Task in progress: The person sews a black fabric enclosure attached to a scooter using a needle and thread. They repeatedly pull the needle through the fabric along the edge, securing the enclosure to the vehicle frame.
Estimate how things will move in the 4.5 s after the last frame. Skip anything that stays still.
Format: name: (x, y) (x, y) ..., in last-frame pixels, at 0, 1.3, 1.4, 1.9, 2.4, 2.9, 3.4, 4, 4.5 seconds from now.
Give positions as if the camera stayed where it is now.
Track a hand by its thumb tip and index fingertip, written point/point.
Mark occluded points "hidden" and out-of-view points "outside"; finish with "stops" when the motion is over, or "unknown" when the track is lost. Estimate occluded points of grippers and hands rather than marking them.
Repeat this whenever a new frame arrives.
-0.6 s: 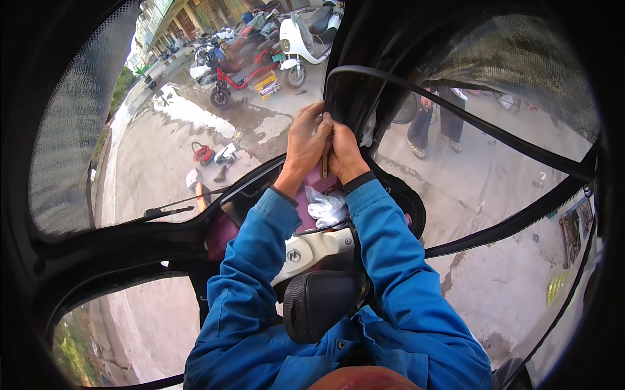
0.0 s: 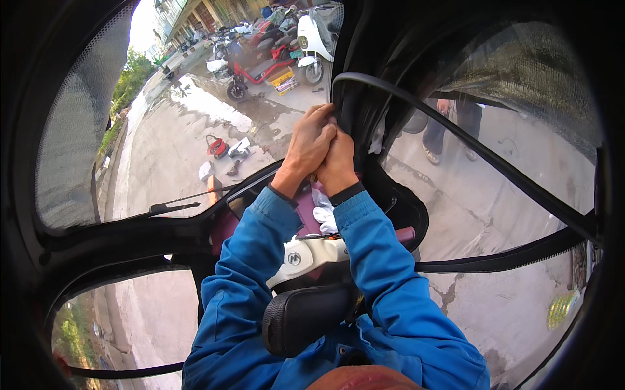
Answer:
black rubber sealing strip: (439, 118) (450, 127) (446, 127) (446, 122) (438, 130) (444, 123) (452, 123) (438, 127) (441, 121)
thin metal hand tool: hidden (356, 160) (357, 163) (341, 159) (329, 159) (337, 162) (336, 165) (321, 164) (321, 159)
left hand: (330, 124)/(330, 105) (340, 111)/(334, 88) (341, 112)/(334, 87) (327, 111)/(328, 94) (330, 108)/(330, 91) (328, 113)/(330, 90) (334, 113)/(330, 90) (331, 117)/(326, 89) (327, 119)/(329, 89)
right hand: (330, 120)/(319, 118) (350, 106)/(346, 121) (349, 108)/(345, 121) (337, 103)/(333, 115) (335, 101)/(325, 105) (339, 106)/(334, 122) (335, 113)/(325, 116) (329, 108)/(322, 107) (330, 110)/(319, 110)

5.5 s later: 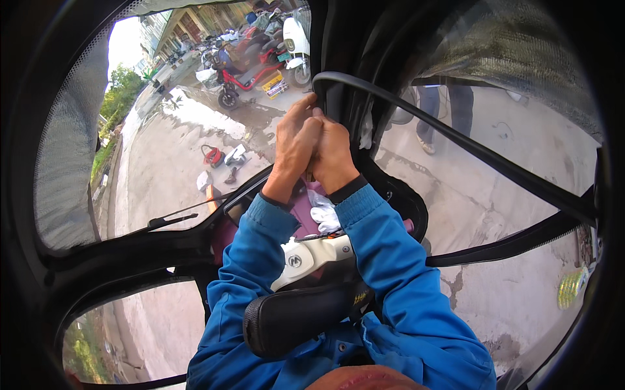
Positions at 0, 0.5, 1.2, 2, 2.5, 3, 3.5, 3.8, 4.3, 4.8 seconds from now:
black rubber sealing strip: (425, 117) (426, 124) (446, 129) (321, 4) (323, 5) (305, 17) hidden hidden hidden hidden
thin metal hand tool: (320, 162) (325, 163) (430, 142) hidden hidden (368, 227) (382, 291) (413, 276) (396, 295) (392, 298)
left hand: (316, 119)/(311, 95) (321, 122)/(314, 95) (327, 83)/(315, 75) (323, 46)/(300, 49) (327, 39)/(305, 46) (317, 34)/(304, 39) (311, 45)/(305, 47) (311, 45)/(305, 49) (311, 63)/(302, 53) (312, 68)/(305, 53)
right hand: (317, 109)/(305, 112) (322, 108)/(312, 115) (404, 128)/(423, 110) outside outside (362, 240)/(361, 246) (379, 295)/(378, 299) (408, 283)/(404, 291) (393, 302)/(394, 305) (391, 304)/(396, 303)

